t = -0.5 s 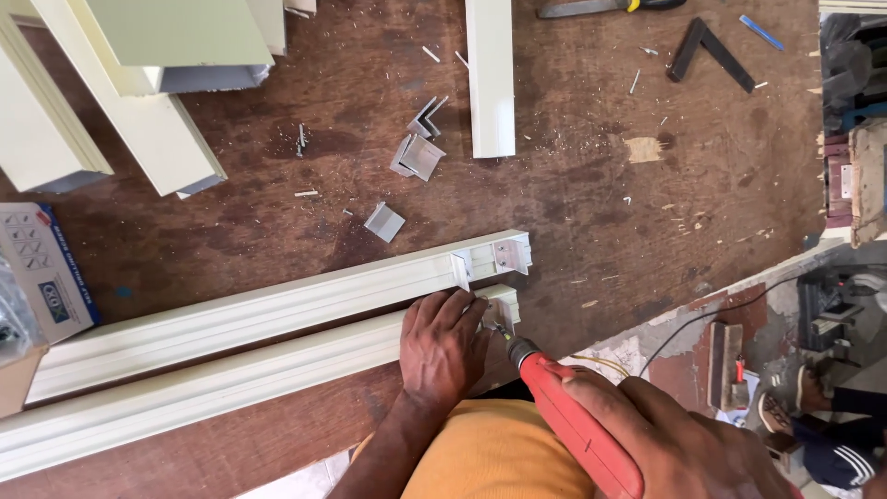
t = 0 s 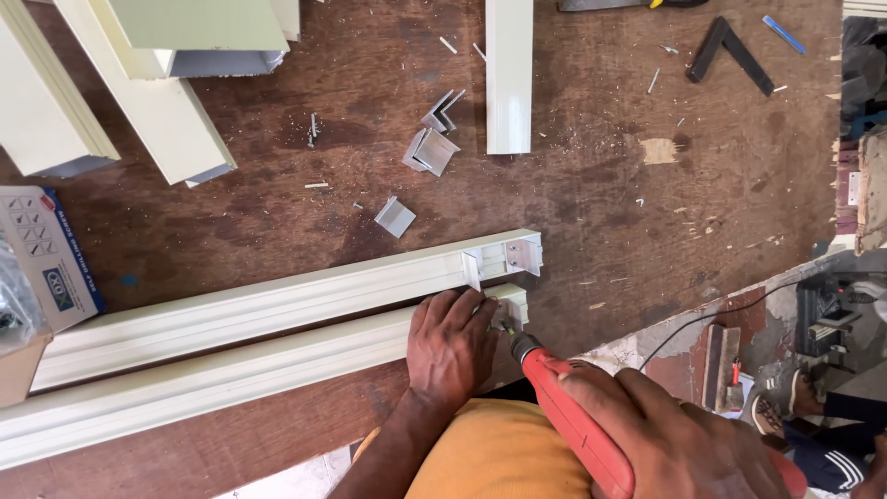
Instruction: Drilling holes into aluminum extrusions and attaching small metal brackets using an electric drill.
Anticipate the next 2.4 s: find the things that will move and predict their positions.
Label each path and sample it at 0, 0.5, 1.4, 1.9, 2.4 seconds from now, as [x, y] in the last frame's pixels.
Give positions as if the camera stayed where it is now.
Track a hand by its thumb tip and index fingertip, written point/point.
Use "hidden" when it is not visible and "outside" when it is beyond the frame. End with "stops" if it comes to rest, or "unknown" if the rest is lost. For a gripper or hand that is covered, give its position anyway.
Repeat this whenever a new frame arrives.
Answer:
red electric drill: [575, 420] [577, 400] [597, 349] [590, 329] [617, 349]
left hand: [493, 330]/[491, 301] [495, 339]/[494, 308] [9, 294]/outside outside outside
right hand: [601, 453]/[568, 356] [600, 454]/[571, 347] [605, 396]/[607, 315] [612, 362]/[604, 299] [640, 372]/[633, 307]

